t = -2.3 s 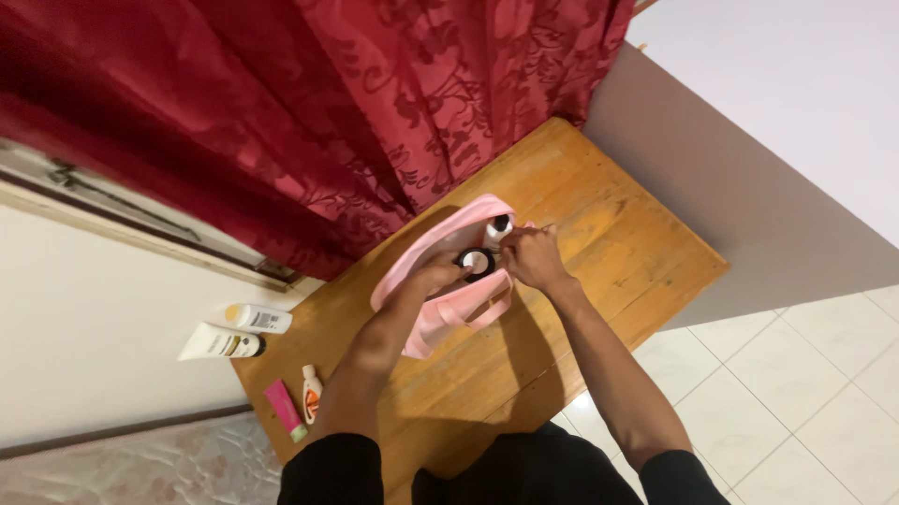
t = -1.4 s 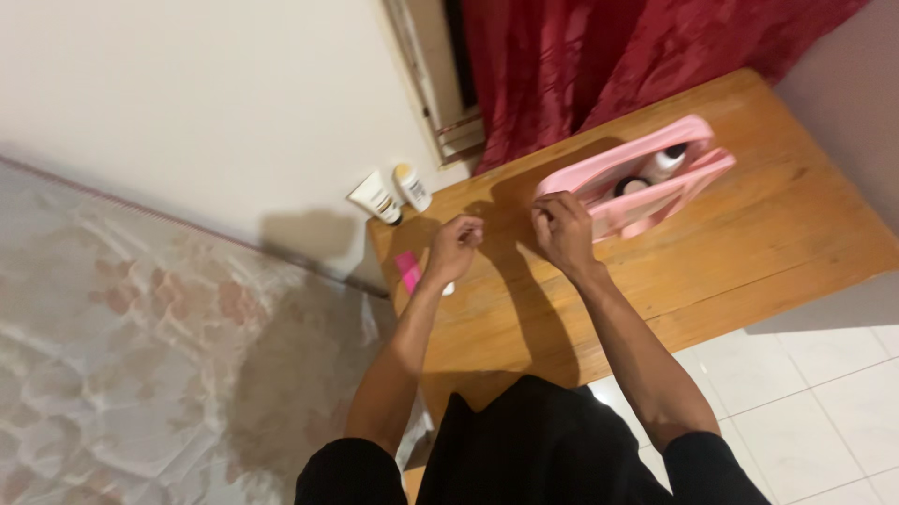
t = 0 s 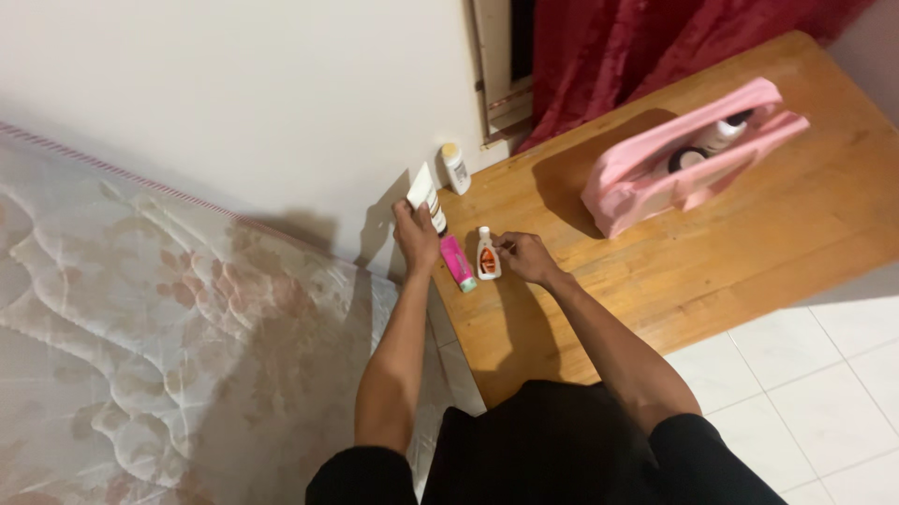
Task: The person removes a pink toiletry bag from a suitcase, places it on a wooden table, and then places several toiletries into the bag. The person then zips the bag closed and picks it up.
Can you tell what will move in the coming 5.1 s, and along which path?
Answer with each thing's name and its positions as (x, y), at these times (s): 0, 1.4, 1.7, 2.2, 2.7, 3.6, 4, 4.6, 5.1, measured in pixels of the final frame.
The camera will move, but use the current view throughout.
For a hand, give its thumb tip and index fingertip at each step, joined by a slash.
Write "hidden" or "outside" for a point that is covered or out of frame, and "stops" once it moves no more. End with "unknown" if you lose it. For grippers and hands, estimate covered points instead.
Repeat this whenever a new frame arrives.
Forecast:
large white tube with black cap: (427, 199) (662, 151) (711, 78) (720, 138) (683, 149) (693, 150) (688, 149) (674, 156) (674, 156)
left hand: (423, 204)/(410, 199) (687, 152)/(676, 129) (740, 89)/(715, 67) (729, 147)/(728, 116) (696, 158)/(691, 131) (709, 140)/(697, 144) (711, 141)/(691, 141) (642, 151)/(634, 152) (500, 253)/(497, 255)
right hand: (499, 250)/(497, 246) (680, 188)/(680, 174) (796, 104)/(797, 100) (791, 116)/(783, 106) (788, 115)/(778, 109) (743, 134)/(738, 116) (754, 130)/(733, 123) (698, 156)/(689, 152) (590, 272)/(584, 264)

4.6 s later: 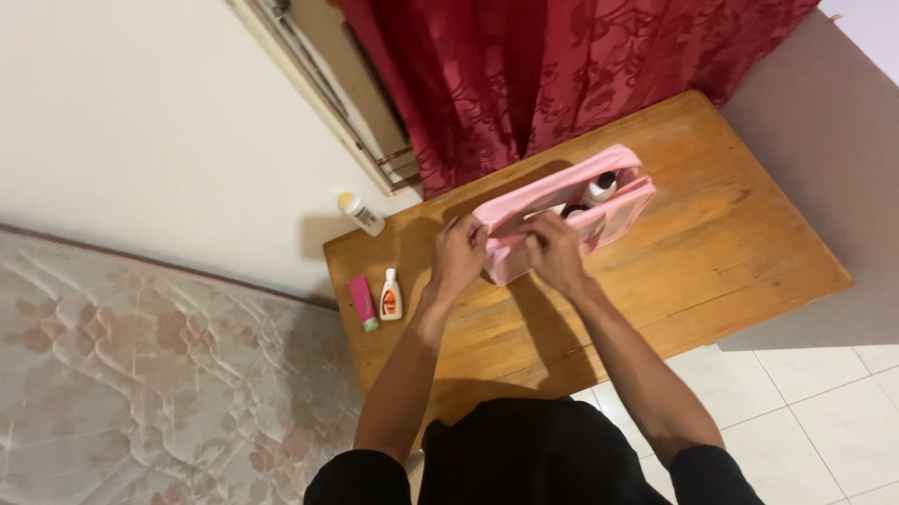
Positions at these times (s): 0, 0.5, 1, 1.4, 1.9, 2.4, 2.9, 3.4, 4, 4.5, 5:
large white tube with black cap: (548, 215) (548, 215) (548, 215) (548, 215) (548, 215) (548, 215) (548, 215) (540, 219) (530, 224) (538, 206) (538, 207)
white bottle with yellow cap: (361, 213) (361, 213) (361, 213) (355, 215) (368, 233) (399, 277) (448, 255) (488, 194) (499, 194) (514, 214) (518, 222)
left hand: (484, 228)/(478, 229) (390, 310)/(389, 312) (365, 260)/(355, 253) (364, 228)/(344, 218) (372, 238)/(361, 239) (404, 284)/(388, 268) (439, 264)/(435, 231) (495, 206)/(478, 178) (512, 200)/(489, 179) (521, 227)/(509, 200) (516, 226)/(512, 214)
right hand: (532, 234)/(523, 230) (473, 329)/(468, 321) (451, 313)/(451, 310) (423, 301)/(423, 297) (413, 297)/(416, 287) (404, 309)/(411, 280) (442, 293)/(458, 273) (520, 215)/(524, 201) (549, 222)/(550, 214) (559, 202)/(564, 191) (553, 201)/(557, 202)

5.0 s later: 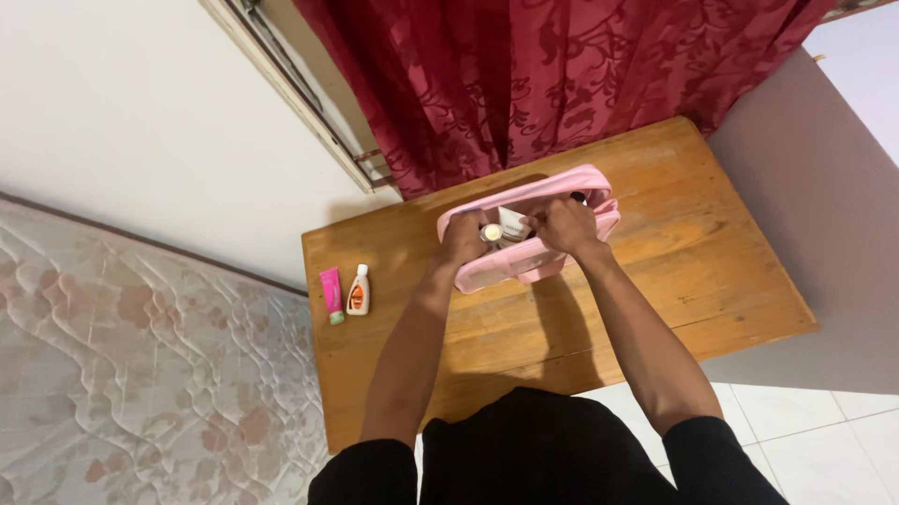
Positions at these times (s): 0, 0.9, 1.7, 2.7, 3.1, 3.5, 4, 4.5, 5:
large white tube with black cap: (513, 223) (495, 222) stops
white bottle with yellow cap: (492, 236) (455, 237) stops
small white bottle with orange label: (358, 292) (358, 292) (358, 292) (376, 313) (383, 327) (390, 323) (425, 279) (525, 203) (534, 196)
left hand: (489, 240)/(487, 227) (449, 240)/(453, 231) (363, 308)/(355, 306) (382, 318)/(380, 303) (387, 335)/(392, 315) (392, 325)/(397, 309) (431, 272)/(436, 257) (520, 214)/(521, 187) (523, 204)/(530, 190)
right hand: (527, 219)/(532, 220) (491, 244)/(493, 242) (403, 347)/(408, 344) (394, 333)/(402, 327) (389, 333)/(395, 321) (395, 333)/(405, 316) (434, 291)/(440, 268) (536, 224)/(539, 194) (539, 209)/(545, 193)

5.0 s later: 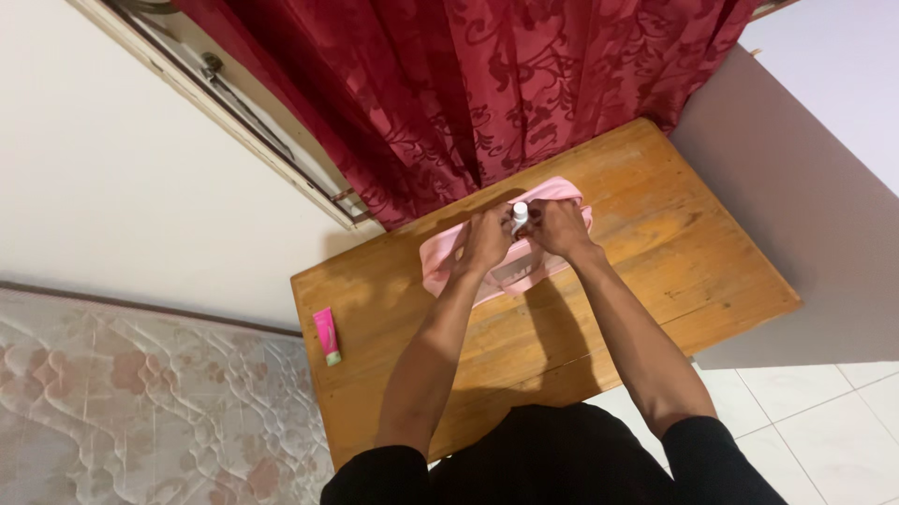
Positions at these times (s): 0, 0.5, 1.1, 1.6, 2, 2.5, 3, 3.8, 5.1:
pink toiletry bag: (506, 245) (508, 245) (514, 242) (524, 232) stops
small white bottle with orange label: (520, 217) (518, 224) (520, 227) (538, 210) stops
pink tube with green cap: (327, 335) (327, 335) (327, 335) (327, 335) (327, 335) (349, 332) (375, 338) (397, 373) (552, 201)
left hand: (511, 225)/(516, 211) (513, 229)/(512, 217) (484, 241)/(496, 217) (374, 285)/(374, 274) (339, 357)/(340, 348) (353, 367)/(342, 341) (371, 374)/(369, 356) (362, 375)/(359, 352) (513, 220)/(510, 208)
right hand: (526, 228)/(530, 212) (522, 228)/(523, 212) (532, 222)/(536, 204) (446, 264)/(445, 257) (400, 363)/(399, 359) (399, 379)/(401, 367) (409, 372)/(409, 364) (401, 382)/(401, 371) (581, 198)/(577, 201)

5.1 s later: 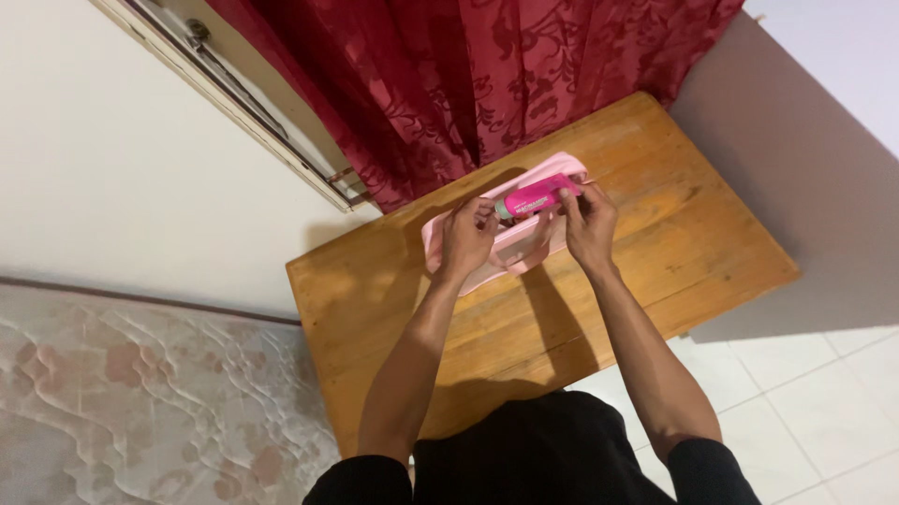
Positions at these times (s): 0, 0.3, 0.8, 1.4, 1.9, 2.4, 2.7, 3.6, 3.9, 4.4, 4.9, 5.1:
pink toiletry bag: (508, 224) (508, 224) (518, 222) (515, 223) (505, 229) (516, 227) (518, 232) (514, 228) (511, 237) (508, 233) (514, 237) (517, 241)
pink tube with green cap: (535, 196) (510, 206) (498, 212) hidden hidden hidden hidden hidden hidden hidden hidden hidden
left hand: (496, 217)/(493, 206) (497, 205)/(499, 194) (472, 204)/(472, 195) (419, 228)/(421, 216) (424, 270)/(429, 268) (449, 281)/(459, 286) (445, 272)/(455, 276) (543, 240)/(525, 173) (521, 228)/(530, 182) (524, 223)/(536, 183) (533, 227)/(554, 174) (587, 269)/(590, 193)
right hand: (564, 194)/(560, 198) (526, 203)/(526, 197) (510, 206)/(517, 203) (515, 210)/(516, 206) (455, 283)/(468, 257) (454, 330)/(479, 311) (498, 324)/(507, 321) (607, 195)/(600, 193) (582, 198)/(573, 194) (581, 207)/(575, 213) (602, 208)/(601, 217) (610, 202)/(607, 213)

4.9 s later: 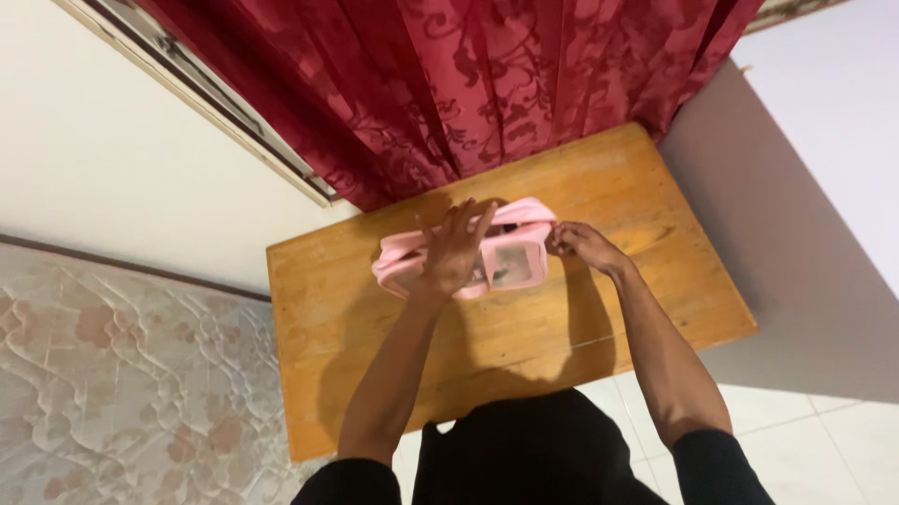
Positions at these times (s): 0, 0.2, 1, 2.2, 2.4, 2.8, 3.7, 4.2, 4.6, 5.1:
pink toiletry bag: (465, 251) (468, 256) (499, 253) (488, 253) (485, 246) (468, 255) (462, 263) (467, 257) (477, 258) (498, 278)
left hand: (470, 247)/(491, 199) (515, 296)/(526, 221) (571, 260)/(578, 235) (545, 220)/(531, 213) (500, 218)/(488, 217) (491, 226)/(485, 231) (382, 263)/(380, 273) (389, 265)/(370, 229) (414, 259)/(411, 246) (462, 305)/(461, 294)
right hand: (558, 233)/(556, 241) (564, 229)/(561, 239) (583, 208)/(588, 226) (572, 233)/(570, 224) (575, 229)/(571, 220) (509, 241)/(505, 227) (509, 239)/(507, 233) (512, 254)/(527, 253) (487, 280)/(511, 270) (502, 296)/(526, 266)

